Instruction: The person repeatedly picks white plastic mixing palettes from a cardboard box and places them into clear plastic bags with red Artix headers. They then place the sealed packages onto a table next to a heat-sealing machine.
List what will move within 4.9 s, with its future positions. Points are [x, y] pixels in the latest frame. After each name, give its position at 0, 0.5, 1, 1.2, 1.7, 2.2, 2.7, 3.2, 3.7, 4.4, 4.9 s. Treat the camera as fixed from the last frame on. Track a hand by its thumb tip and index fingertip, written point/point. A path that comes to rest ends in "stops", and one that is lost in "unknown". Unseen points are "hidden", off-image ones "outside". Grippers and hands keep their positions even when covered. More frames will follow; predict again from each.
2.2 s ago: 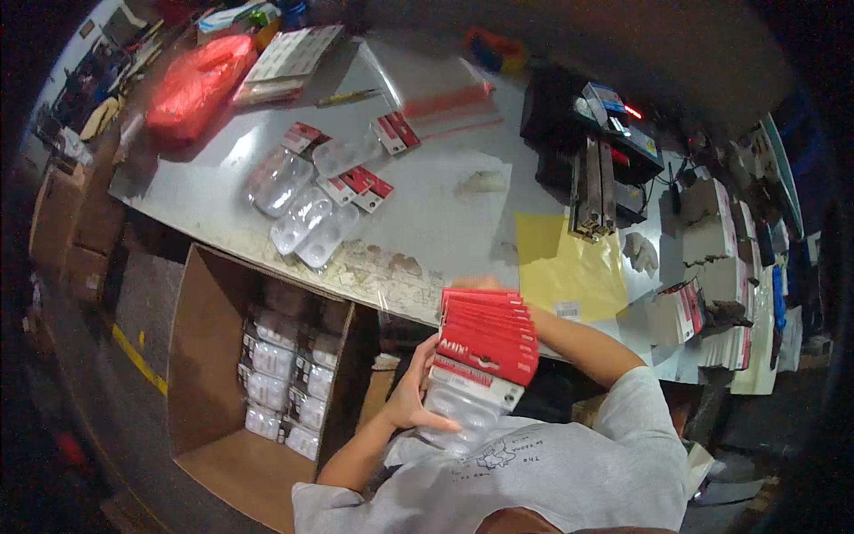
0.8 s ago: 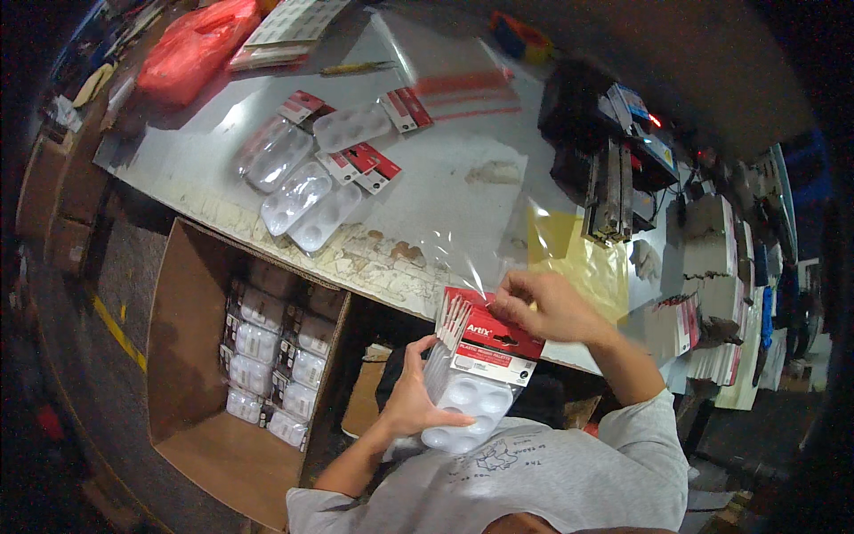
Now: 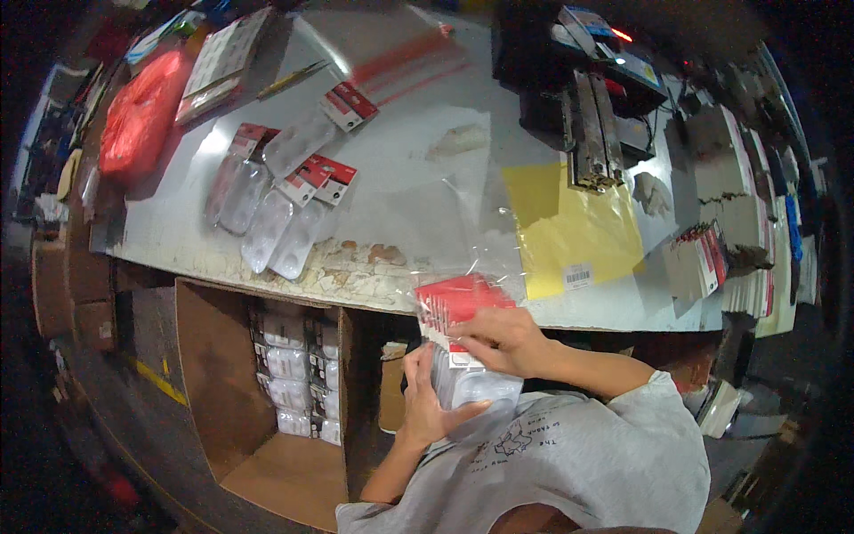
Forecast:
stack of packaged palettes with red headers: [467, 350] [462, 356] [452, 378] [451, 382] [469, 354] [488, 367] [606, 265] [579, 247] [529, 227] [481, 260] [463, 272]
large clear plastic bag: [460, 260] [420, 256] [441, 298] [423, 285] [462, 258] [468, 245] [761, 92] [702, 69] [582, 91] [478, 154] [457, 202]
left hand: [485, 406]/[429, 342] [464, 399]/[427, 353] [453, 430]/[383, 370] [446, 428]/[394, 372] [472, 379]/[415, 335] [492, 437]/[438, 384] [584, 371]/[435, 295] [553, 369]/[429, 257] [498, 346]/[397, 264] [446, 328]/[397, 288] [443, 335]/[404, 301]
right hand: [467, 351]/[455, 335] [509, 286]/[505, 269] [499, 347]/[507, 330] [497, 371]/[490, 361] [506, 357]/[496, 333] [504, 409]/[484, 360] [587, 323]/[546, 244] [608, 296]/[578, 191] [519, 315]/[504, 240] [495, 288]/[469, 235] [474, 303]/[460, 234]

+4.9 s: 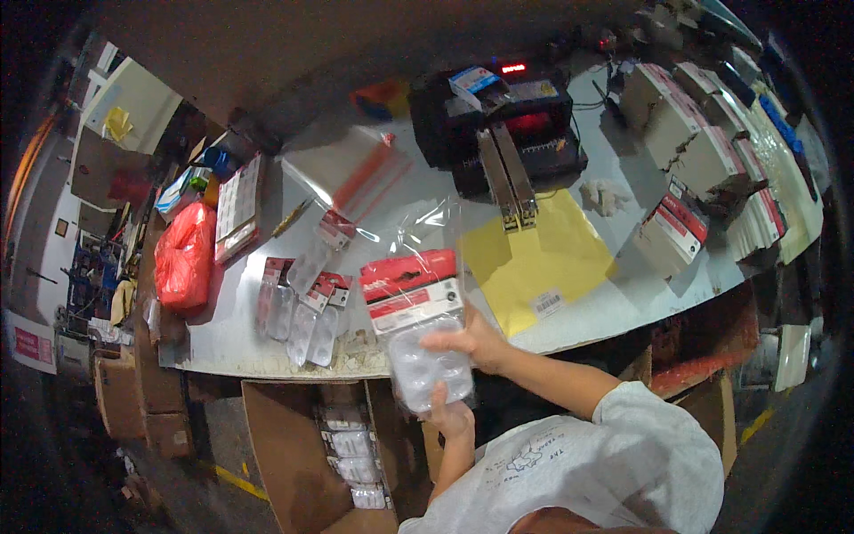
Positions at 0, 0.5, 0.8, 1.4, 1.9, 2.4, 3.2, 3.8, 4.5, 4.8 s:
stack of packaged palettes with red headers: [418, 330] [402, 319] [405, 309] [422, 307] [422, 307] [422, 307] [422, 307] [469, 431] [477, 424] [487, 416]
large clear plastic bag: [416, 280] [413, 327] [418, 321] [443, 325] [439, 324] [440, 323] [438, 327] [444, 444] [472, 426] [483, 416]
left hand: [439, 383]/[408, 364] [400, 365]/[412, 350] [410, 349]/[418, 338] [513, 406]/[511, 410] [449, 398]/[448, 400] [450, 397]/[449, 404] [444, 400]/[455, 401] [358, 456]/[365, 453] [410, 425]/[412, 433] [448, 413]/[432, 407]
right hand: [433, 350]/[425, 303] [452, 400]/[456, 343] [468, 380]/[470, 385] [520, 389]/[530, 397] [467, 408]/[462, 393] [478, 415]/[471, 394] [526, 353]/[510, 359] [507, 348]/[491, 348] [517, 372]/[510, 379] [514, 369]/[512, 361]

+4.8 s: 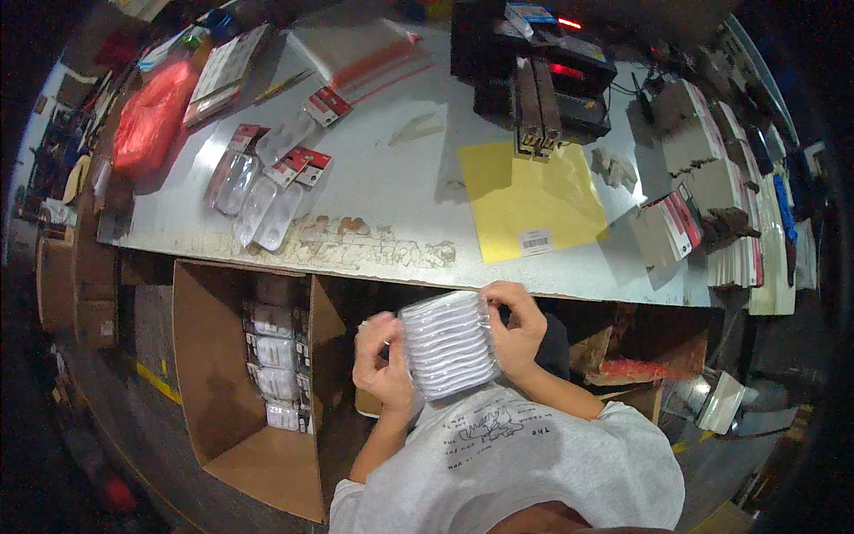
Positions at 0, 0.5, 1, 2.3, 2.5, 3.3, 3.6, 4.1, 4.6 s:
stack of packaged palettes with red headers: [447, 346] [434, 298] [400, 189] [400, 189] [400, 189] [396, 199] [394, 200] [396, 196] [403, 202]
large clear plastic bag: [447, 343] [439, 293] [411, 191] [411, 191] [411, 191] [399, 203] [397, 203] [398, 199] [405, 203]
yellow backing sheet: [534, 200] [534, 200] [526, 203] [518, 228] [526, 217] [523, 224] stops
white barcode label: [535, 242] [535, 242] [535, 242] [529, 272] [533, 273] [434, 134] [400, 199] [408, 202] [391, 219]
left hand: [402, 333]/[388, 321] [454, 348]/[393, 264] [479, 283]/[476, 280] [537, 312]/[546, 322] [522, 293]/[521, 252] [440, 249]/[358, 213] [439, 254]/[361, 221] [437, 249]/[395, 208] [399, 233]/[369, 235]
right hand: [488, 299]/[490, 290] [442, 327]/[441, 296] [555, 243]/[562, 210] [535, 269]/[536, 265] [539, 275]/[542, 268] [462, 189]/[458, 155] [426, 174]/[428, 177] [420, 191]/[424, 190] [428, 215]/[430, 194]

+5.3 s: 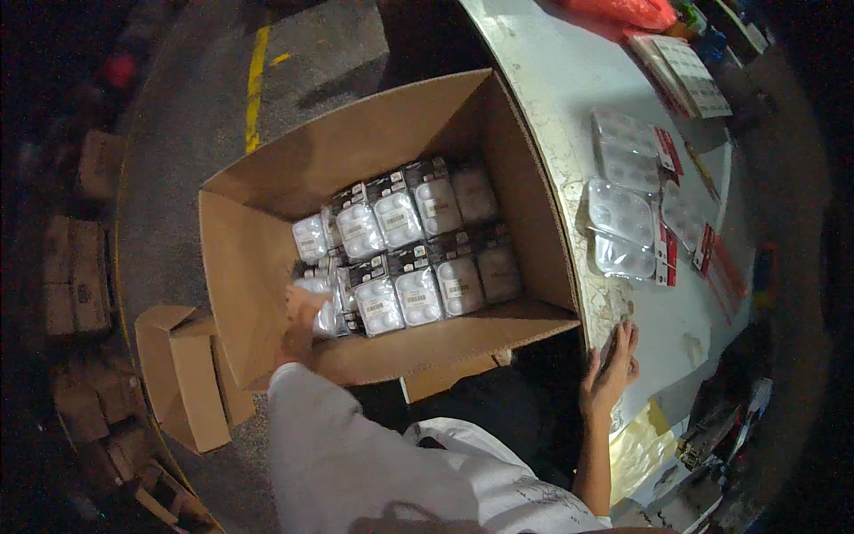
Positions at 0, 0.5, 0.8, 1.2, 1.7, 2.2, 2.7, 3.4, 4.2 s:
stack of packaged palettes with red headers: [324, 300] [341, 309] [338, 310] hidden hidden hidden hidden hidden hidden
large clear plastic bag: [324, 300] [341, 310] [338, 310] hidden hidden hidden hidden hidden hidden
packaged palette with red header: [687, 224] [687, 224] [687, 224] [687, 224] [713, 193] [645, 144] [614, 143] [621, 186] [641, 196]
packaged palette with red header: [630, 150] [630, 150] [630, 150] [630, 150] [630, 150] [627, 174] [609, 158] [620, 197] [639, 203]
packaged palette with red header: [627, 214] [627, 214] [627, 214] [627, 214] [627, 214] [627, 214] [615, 205] [599, 201] [620, 204]
packaged palette with red header: [631, 258] [631, 258] [631, 258] [631, 258] [631, 258] [631, 258] [611, 251] [616, 256] [617, 217]
left hand: [331, 297]/[290, 289] [363, 313]/[328, 315] [337, 282]/[312, 274] [610, 290]/[653, 245] [693, 216]/[713, 178] [625, 174]/[643, 121] [582, 151]/[599, 113] [627, 197]/[604, 164] [617, 264]/[621, 200]
right hand: [599, 349]/[624, 322] [599, 354]/[628, 327] [576, 355]/[615, 330] [582, 348]/[627, 329] [578, 352]/[609, 328] [617, 298]/[641, 294] [572, 268]/[597, 244] [631, 274]/[597, 273] [592, 255]/[634, 226]

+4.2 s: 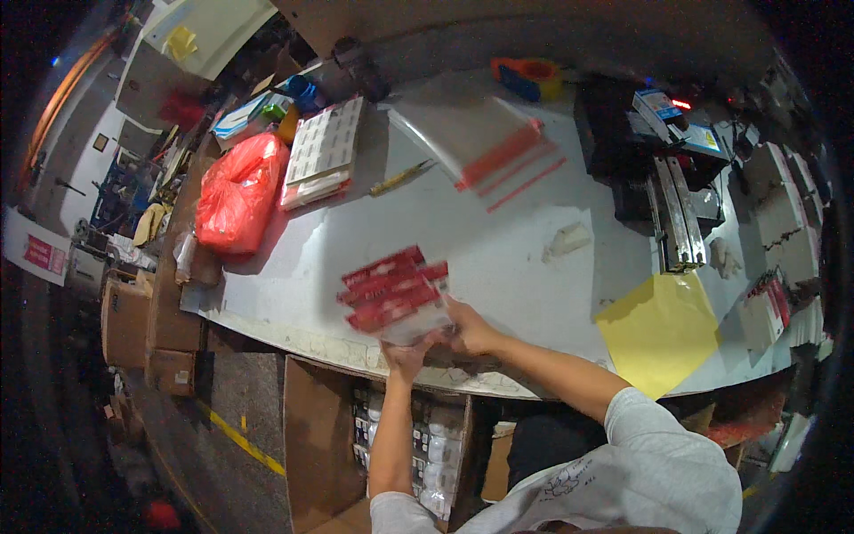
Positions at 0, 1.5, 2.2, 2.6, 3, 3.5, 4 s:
stack of bagged white palettes: hidden [635, 530] [635, 530] [635, 530] [629, 529] [623, 526] [716, 493]
left hand: [442, 331]/[396, 301] [569, 337]/[567, 307] [685, 449]/[708, 438] [686, 451]/[704, 442] [688, 454]/[703, 444] [687, 462]/[699, 449] [712, 472]/[711, 453]
right hand: [430, 349]/[421, 293] [699, 471]/[694, 467] [626, 501]/[636, 507] [609, 507]/[626, 510] [613, 520]/outside [613, 519]/[612, 533] [692, 511]/[700, 502]

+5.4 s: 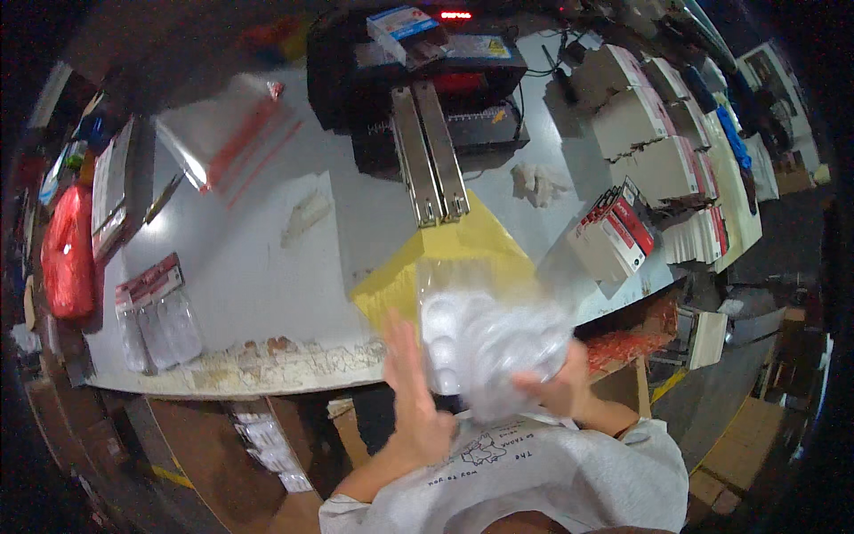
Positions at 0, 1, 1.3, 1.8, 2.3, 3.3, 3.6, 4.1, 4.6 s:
stack of bagged white palettes: [514, 350] [504, 389] [519, 307] [517, 320] stops
stack of bagged white palettes: [447, 334] [447, 334] [450, 331] [430, 342] [429, 344] hidden hidden hidden hidden
single bagged white palette: hidden hidden [447, 326] [425, 340] [429, 341] [458, 350] [455, 353] stops
red Artix header card: hidden hidden hidden [630, 227] [630, 227] [639, 203] [476, 272] [469, 278] [439, 275]
left hand: [447, 386]/[402, 325] [441, 407]/[392, 336] [453, 330]/[388, 293] [399, 330]/[365, 305] [392, 313]/[378, 303] [428, 301]/[444, 290] [430, 310]/[439, 307] [427, 309]/[429, 308] [399, 307]/[411, 309]
right hand: [506, 380]/[516, 336] [502, 369]/[511, 324] [508, 294]/[523, 259] [518, 286]/[534, 252] [525, 167]/[535, 147] [621, 212]/[635, 188] [470, 288]/[475, 264] [466, 282]/[480, 260] [495, 294]/[491, 307]

